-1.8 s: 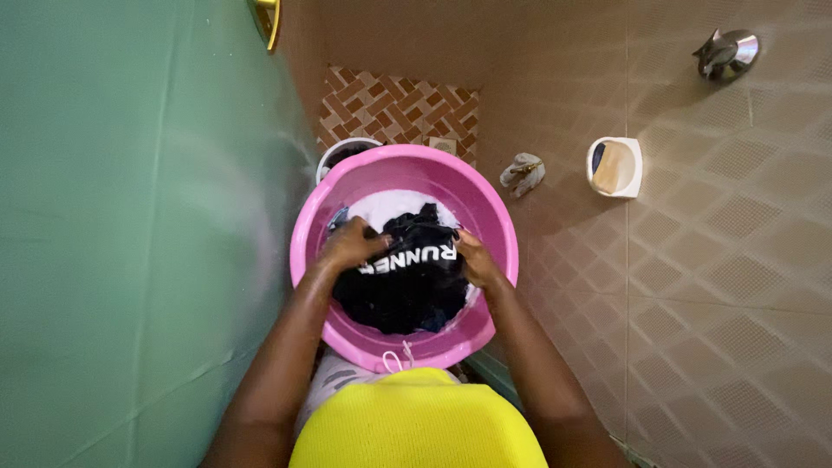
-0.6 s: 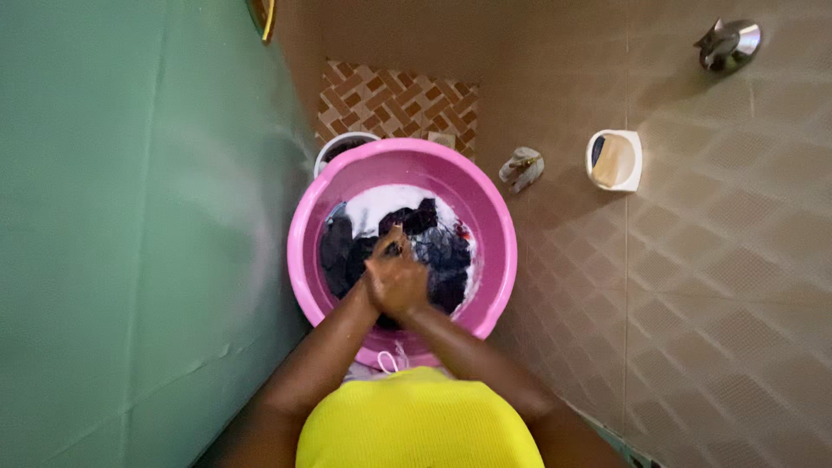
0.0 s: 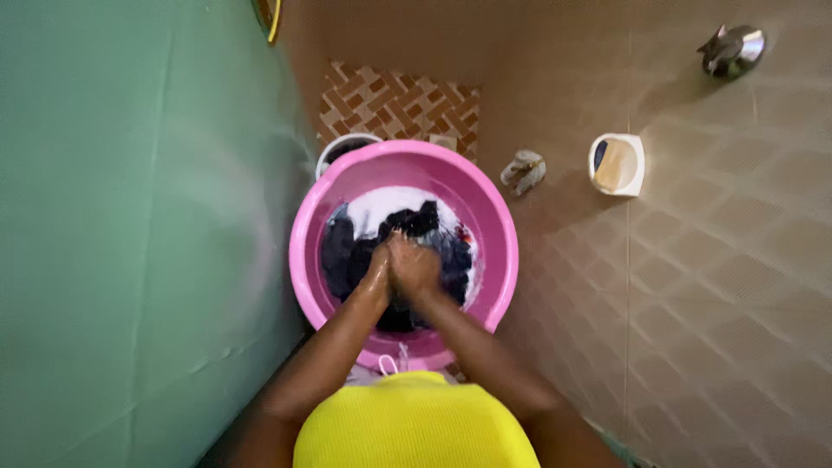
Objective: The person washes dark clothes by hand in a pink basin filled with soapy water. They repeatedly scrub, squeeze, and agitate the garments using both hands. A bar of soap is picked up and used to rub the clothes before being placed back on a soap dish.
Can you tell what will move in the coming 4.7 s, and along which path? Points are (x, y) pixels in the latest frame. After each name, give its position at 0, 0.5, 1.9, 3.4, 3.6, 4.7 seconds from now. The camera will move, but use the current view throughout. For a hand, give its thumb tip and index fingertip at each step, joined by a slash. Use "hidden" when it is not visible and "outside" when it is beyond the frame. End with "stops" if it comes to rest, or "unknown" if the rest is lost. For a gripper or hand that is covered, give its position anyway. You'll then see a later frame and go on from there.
black garment with white lettering: (400, 276) (389, 259) (394, 248) (404, 255) (396, 246) (408, 259)
left hand: (395, 231)/(405, 241) (373, 177)/(376, 189) (375, 236)/(361, 241) (395, 228)/(402, 230) (386, 231)/(396, 230) (398, 226)/(405, 232)
right hand: (389, 243)/(397, 258) (411, 278)/(410, 275) (386, 214)/(404, 202) (393, 214)/(400, 208) (389, 222)/(396, 220) (408, 251)/(408, 247)

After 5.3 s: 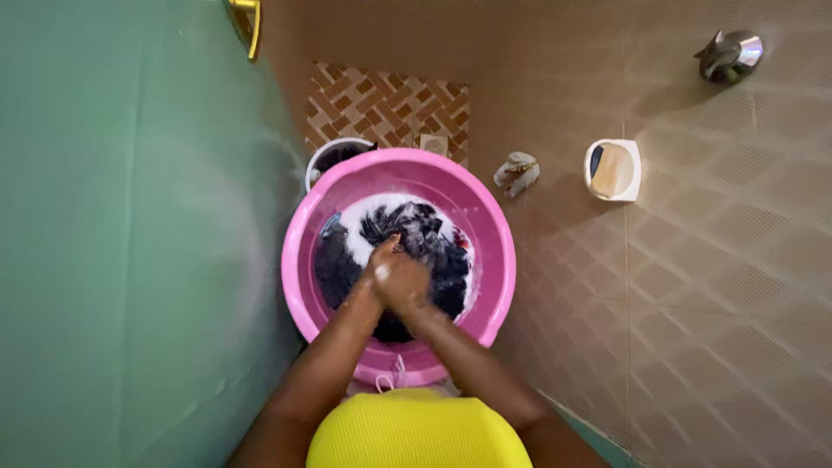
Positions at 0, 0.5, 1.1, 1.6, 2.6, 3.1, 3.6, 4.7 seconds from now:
black garment with white lettering: (400, 270) (403, 283) (410, 269) (417, 261) (401, 266) (416, 265) (420, 262) (411, 268)
left hand: (394, 236)/(405, 241) (394, 240)/(400, 243) (413, 249)/(412, 240) (385, 222)/(391, 219) (391, 233)/(408, 232) (413, 255)/(415, 244) (403, 221)/(402, 218) (405, 233)/(412, 237)
right hand: (382, 261)/(392, 268) (401, 240)/(406, 246) (424, 236)/(419, 242) (444, 230)/(442, 222) (374, 250)/(382, 246) (439, 204)/(428, 211) (432, 233)/(428, 220) (414, 226)/(412, 211)

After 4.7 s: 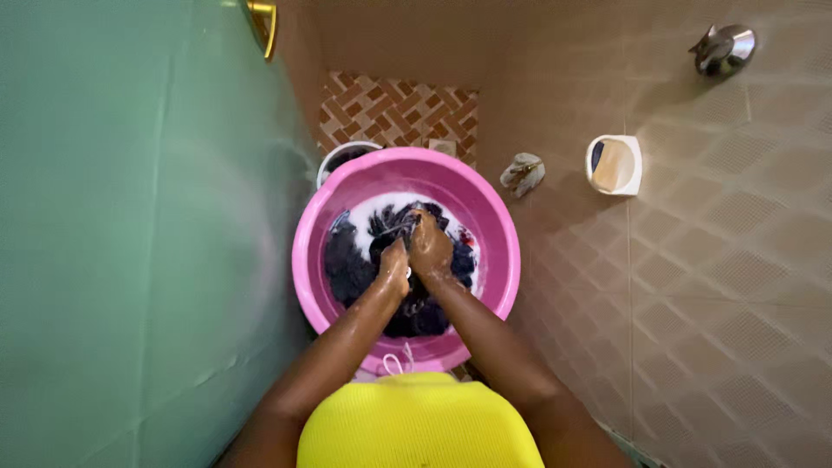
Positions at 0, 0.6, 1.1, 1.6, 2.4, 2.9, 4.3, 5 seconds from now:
black garment with white lettering: (411, 266) (414, 268) (413, 270) (409, 270) (415, 269) (396, 260) (392, 267) (408, 276)
left hand: (405, 234)/(412, 238) (411, 239)/(400, 228) (410, 224)/(415, 226) (406, 229)/(415, 232) (407, 217)/(423, 224) (383, 236)/(417, 240) (408, 236)/(422, 240) (400, 235)/(410, 234)
right hand: (412, 223)/(410, 209) (442, 230)/(433, 223) (422, 242)/(422, 227) (411, 224)/(412, 216) (426, 218)/(432, 215) (379, 276)/(373, 258) (358, 309)/(362, 288) (392, 230)/(406, 227)

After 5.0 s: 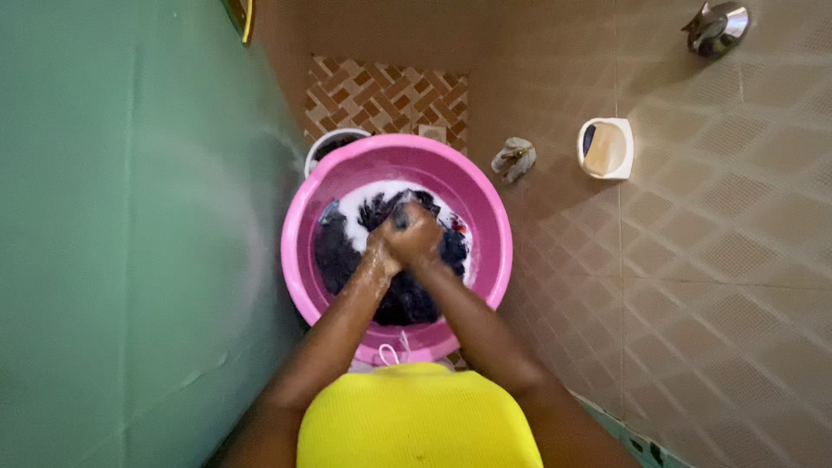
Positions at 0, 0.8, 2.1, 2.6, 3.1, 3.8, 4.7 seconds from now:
left hand: (396, 225)/(406, 225) (389, 226)/(414, 233) (400, 239)/(408, 239) (381, 239)/(407, 245) (401, 234)/(411, 231) (390, 227)/(397, 229) (399, 215)/(414, 217)
right hand: (386, 221)/(400, 217) (380, 266)/(383, 263) (417, 230)/(426, 238) (386, 258)/(389, 240) (411, 212)/(424, 207) (400, 274)/(414, 244) (416, 281)/(407, 261)

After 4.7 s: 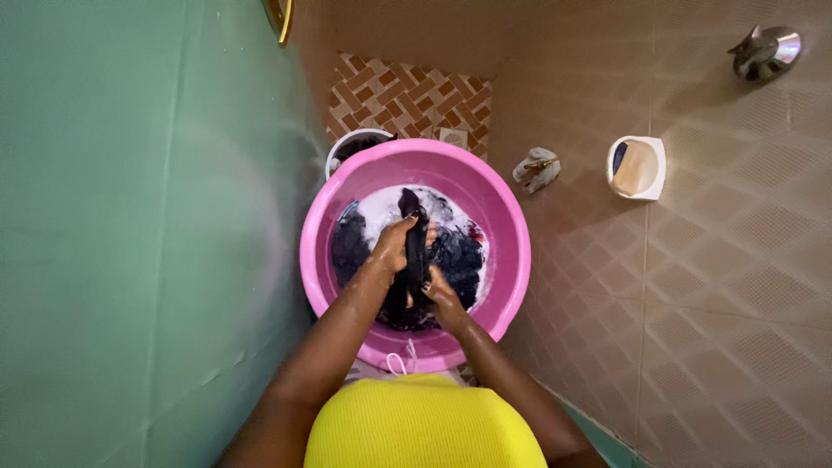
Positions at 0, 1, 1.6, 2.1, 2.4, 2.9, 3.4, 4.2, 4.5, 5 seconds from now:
black garment with white lettering: (413, 260) (428, 268) (415, 277) (424, 272) (422, 274) (414, 281) (416, 264) (413, 271) (421, 277) (413, 272)
left hand: (413, 217)/(428, 220) (425, 227)/(421, 226) (421, 213)/(423, 218) (420, 216)/(429, 222) (420, 217)/(429, 225) (415, 219)/(424, 219) (404, 213)/(413, 210) (414, 226)/(415, 225) (408, 221)/(417, 231) (412, 218)/(425, 222)
right hand: (428, 285)/(420, 264) (443, 229)/(443, 218) (411, 236)/(410, 224) (428, 216)/(430, 204) (425, 213)/(427, 200) (404, 237)/(392, 226) (443, 234)/(435, 226) (440, 228)/(433, 228) (419, 212)/(422, 233) (413, 210)/(420, 222)

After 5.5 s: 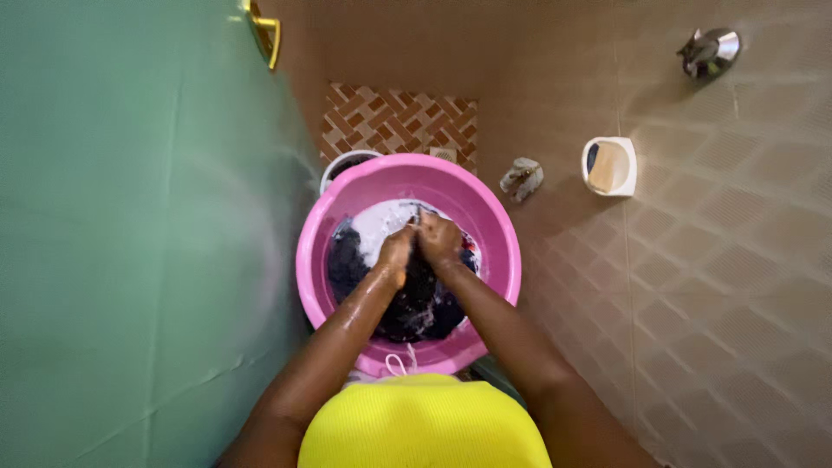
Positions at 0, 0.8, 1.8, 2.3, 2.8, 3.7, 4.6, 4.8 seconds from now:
black garment with white lettering: (416, 279) (415, 272) (409, 295) (413, 288) (404, 293) (409, 288) (414, 277) (417, 270)
left hand: (410, 225)/(421, 231) (407, 236)/(408, 237) (405, 234)/(417, 242) (401, 233)/(414, 239) (405, 226)/(417, 234) (424, 247)/(419, 243) (404, 226)/(410, 224) (389, 221)/(397, 221)
right hand: (415, 222)/(414, 229) (452, 233)/(434, 234) (390, 249)/(399, 243) (400, 224)/(406, 237) (381, 259)/(388, 259) (424, 260)/(422, 254) (432, 267)/(432, 246) (432, 252)/(437, 230)

